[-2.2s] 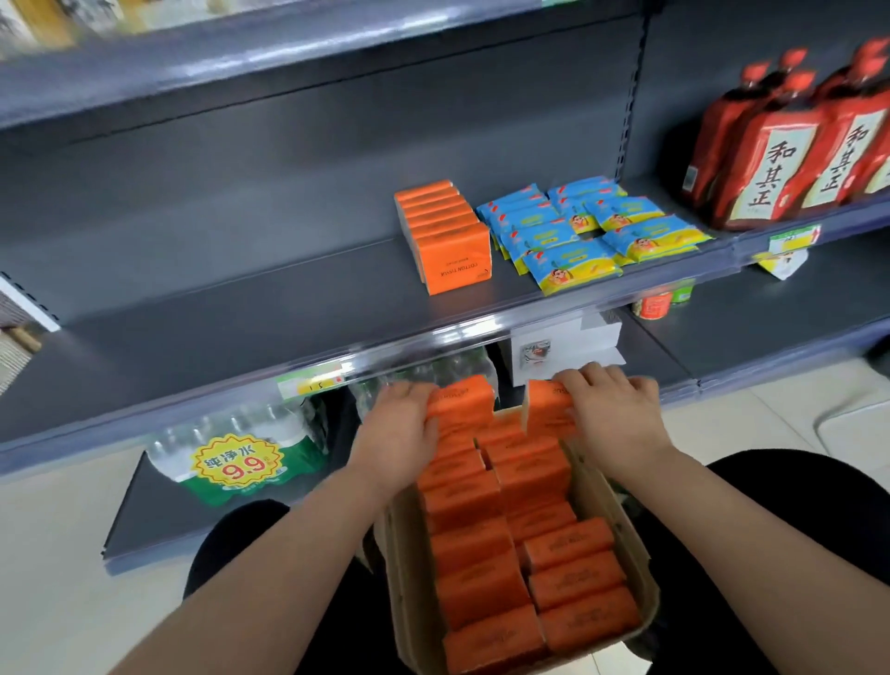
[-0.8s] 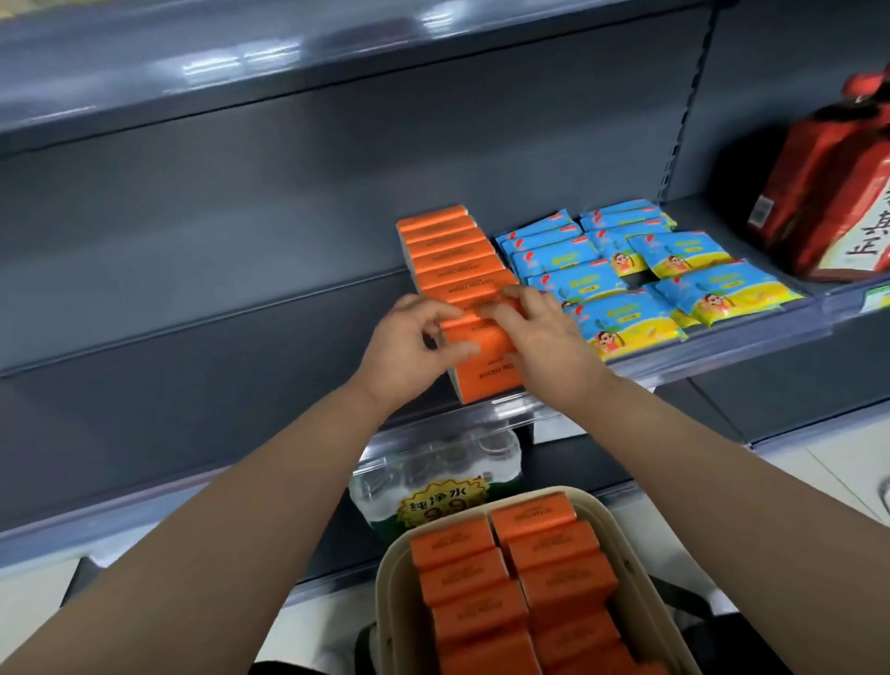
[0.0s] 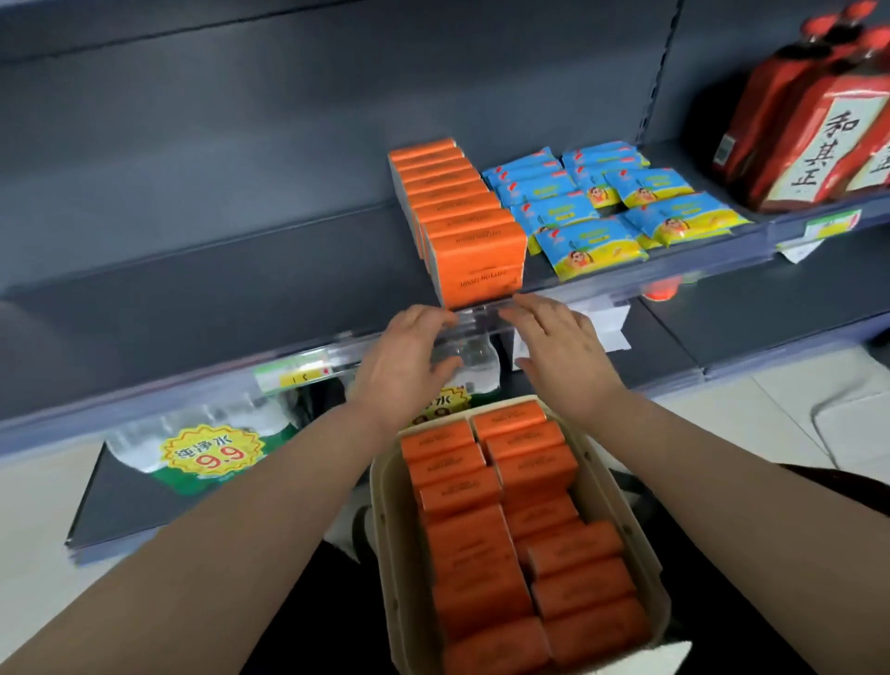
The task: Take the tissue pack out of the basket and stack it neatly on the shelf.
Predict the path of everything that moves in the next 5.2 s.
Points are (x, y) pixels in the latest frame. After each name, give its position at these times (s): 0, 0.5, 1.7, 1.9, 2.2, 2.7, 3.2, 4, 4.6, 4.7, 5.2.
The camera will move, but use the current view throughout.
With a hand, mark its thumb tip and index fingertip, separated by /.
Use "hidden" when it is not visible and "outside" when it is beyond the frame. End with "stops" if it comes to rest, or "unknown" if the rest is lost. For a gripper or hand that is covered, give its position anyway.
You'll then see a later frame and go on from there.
orange tissue pack: (459, 494) (463, 494) (463, 468) (422, 391) (360, 268) (354, 192) (365, 180) (354, 164) stops
orange tissue pack: (537, 473) (530, 476) (531, 446) (519, 387) (493, 230) (441, 148) (434, 144) (367, 211) (377, 209) (376, 208) (365, 194)
left hand: (459, 354)/(456, 317) (459, 503)/(459, 478) (434, 472)/(437, 446) (387, 400)/(390, 369) (324, 279)/(328, 245) (324, 191)/(336, 169) (336, 166)/(349, 149) (327, 206)/(318, 189) (357, 198)/(333, 161) (361, 201)/(332, 156) (382, 276)/(371, 239)
right hand: (525, 367)/(506, 317) (546, 475)/(524, 452) (547, 460)/(547, 425) (533, 404)/(537, 364) (518, 233)/(517, 179) (458, 130)/(442, 93) (449, 121)/(427, 82) (367, 181)/(347, 160) (378, 172)/(385, 142) (376, 165)/(382, 140) (428, 283)/(419, 240)

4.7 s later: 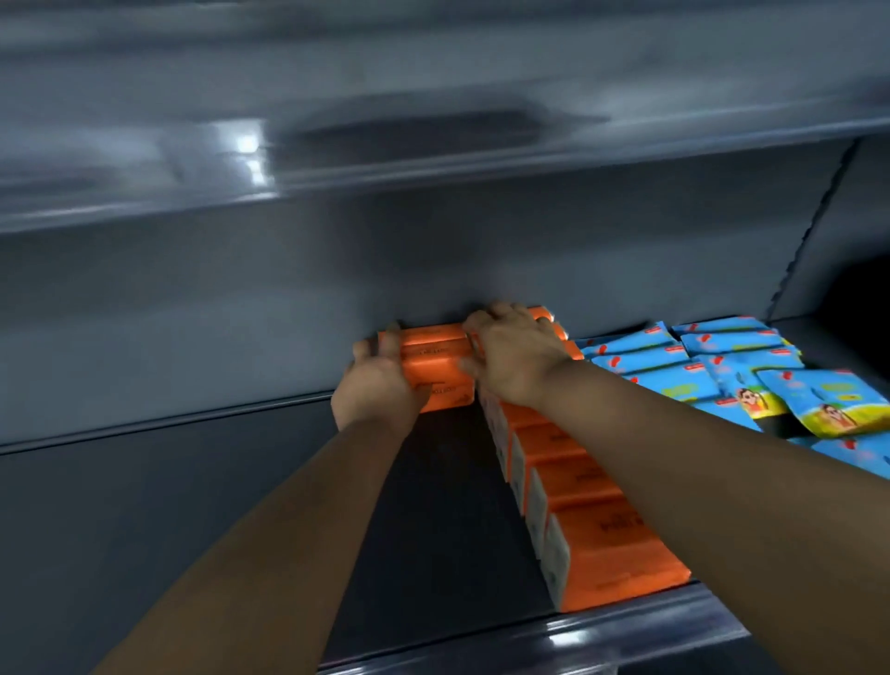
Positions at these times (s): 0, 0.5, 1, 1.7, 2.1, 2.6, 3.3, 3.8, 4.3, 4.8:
orange tissue pack: (437, 376) (425, 357) stops
orange tissue pack: hidden hidden outside outside outside (422, 578) (441, 398) (430, 374) stops
orange tissue pack: hidden hidden outside outside outside (564, 413) (550, 366) (439, 340) (437, 418) (441, 416)
left hand: (426, 387)/(396, 328) (492, 640)/(473, 550) outside outside outside (371, 586)/(357, 527) (409, 391)/(425, 353) (326, 410)/(322, 349) (395, 442)/(371, 388) (410, 436)/(383, 382)
right hand: (457, 355)/(465, 318) outside/(573, 590) outside outside outside (719, 517)/(681, 419) (611, 365)/(579, 310) (473, 347)/(444, 293) (465, 420)/(423, 375) (485, 436)/(447, 344)

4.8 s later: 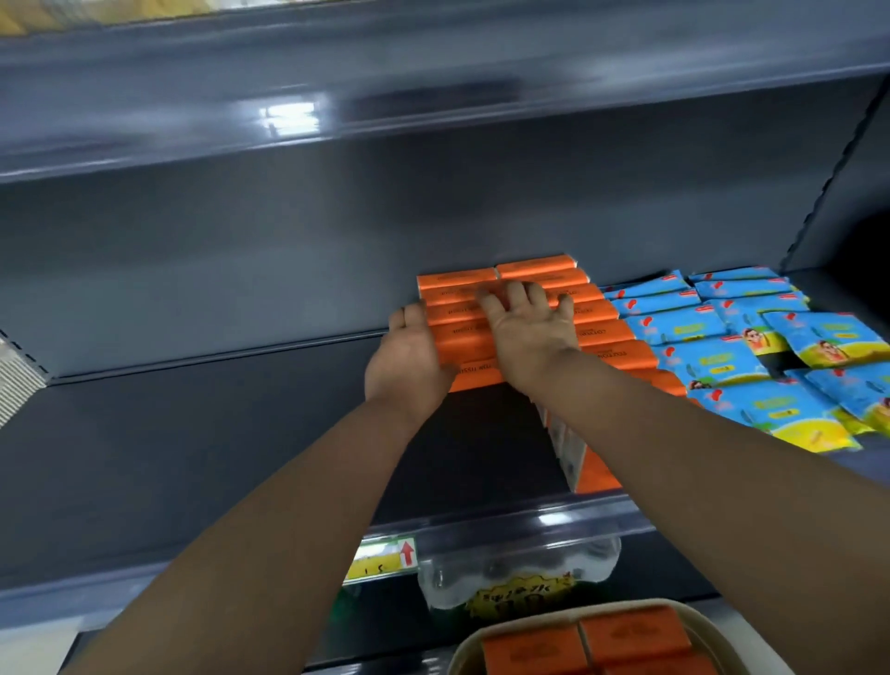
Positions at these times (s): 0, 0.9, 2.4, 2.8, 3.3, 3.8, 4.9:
orange tissue pack: (470, 355) (469, 333) stops
orange tissue pack: hidden hidden outside (543, 573) (482, 385) (485, 375) (472, 346)
orange tissue pack: hidden outside outside (665, 485) (595, 341) (567, 332) (481, 398)
left hand: (451, 358)/(427, 313) outside outside (537, 628)/(514, 553) (457, 392)/(461, 351) (469, 377)/(445, 330) (453, 417)/(426, 374)
right hand: (515, 359)/(483, 281) outside/(662, 668) outside (792, 599)/(790, 512) (672, 349)/(655, 295) (624, 331)/(599, 275) (514, 387)/(480, 344)

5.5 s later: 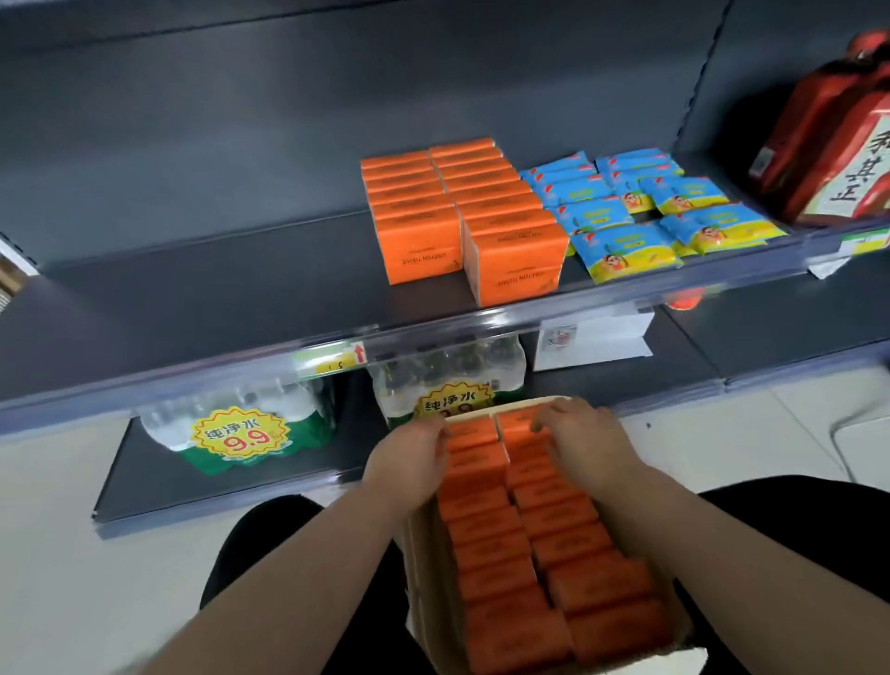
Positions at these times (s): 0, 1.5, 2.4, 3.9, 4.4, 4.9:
orange tissue pack: (473, 461) (468, 456) (422, 265) (416, 241) stops
orange tissue pack: (528, 427) (549, 447) (521, 379) (421, 283) (430, 281) (430, 281)
left hand: (450, 443)/(453, 431) (448, 472)/(440, 442) (387, 259)/(387, 231) (364, 289)/(371, 262) (392, 340)/(413, 320) (457, 474)/(463, 460)
right hand: (543, 434)/(524, 417) (572, 446)/(561, 417) (536, 375)/(528, 336) (434, 263)/(410, 234) (484, 329)/(458, 287) (556, 537)/(545, 503)

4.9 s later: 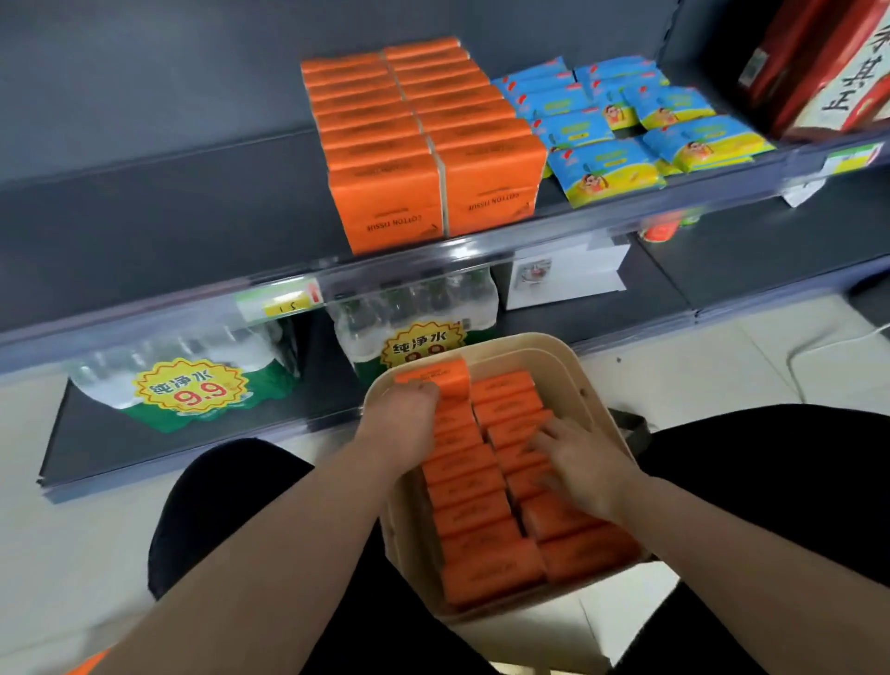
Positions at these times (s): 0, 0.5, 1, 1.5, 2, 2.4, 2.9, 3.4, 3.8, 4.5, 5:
orange tissue pack: (492, 573) (492, 573) (496, 561) (452, 412) (278, 223) (264, 191) (267, 102) (270, 93) (266, 86) (257, 73) (257, 73)
orange tissue pack: (559, 512) (555, 504) (544, 474) (547, 398) (421, 149) (358, 80) (347, 48) (325, 32) (223, 74) (273, 111) (269, 107)
left hand: (428, 416)/(434, 401) (482, 478)/(486, 472) (490, 569)/(487, 538) (448, 416)/(427, 371) (252, 210)/(220, 182) (242, 181)/(226, 166) (241, 84)/(248, 66) (228, 86)/(232, 45) (154, 108)/(143, 68) (269, 132)/(231, 63) (266, 125)/(225, 74)
right hand: (530, 471)/(519, 439) (567, 498)/(542, 470) (560, 475)/(539, 438) (569, 400)/(546, 359) (454, 158)/(432, 81) (388, 65)/(351, 5) (378, 19)/outside (343, 12)/outside (228, 61)/(199, 20) (308, 62)/(284, 51) (333, 69)/(306, 56)

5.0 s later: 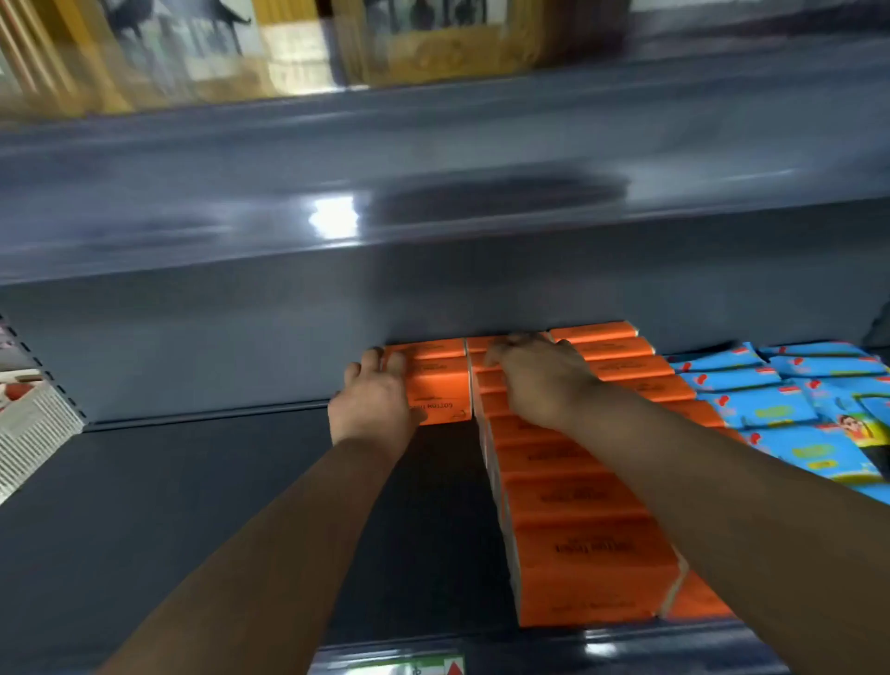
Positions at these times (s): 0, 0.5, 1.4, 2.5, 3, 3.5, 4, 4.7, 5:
orange tissue pack: (432, 390) (419, 376) stops
orange tissue pack: outside outside outside outside outside outside (431, 463) (443, 417) (417, 445)
orange tissue pack: hidden hidden outside outside outside outside (599, 431) (572, 399) (434, 388)
left hand: (426, 410)/(397, 359) (551, 644)/(536, 550) outside outside outside outside/(410, 612) (384, 449)/(386, 410) (401, 409)/(403, 374) (329, 440)/(332, 380)
right hand: (515, 374)/(485, 353) outside/(663, 606) outside outside outside outside/(705, 567) (647, 418)/(592, 354) (593, 381)/(554, 329) (455, 375)/(432, 325)

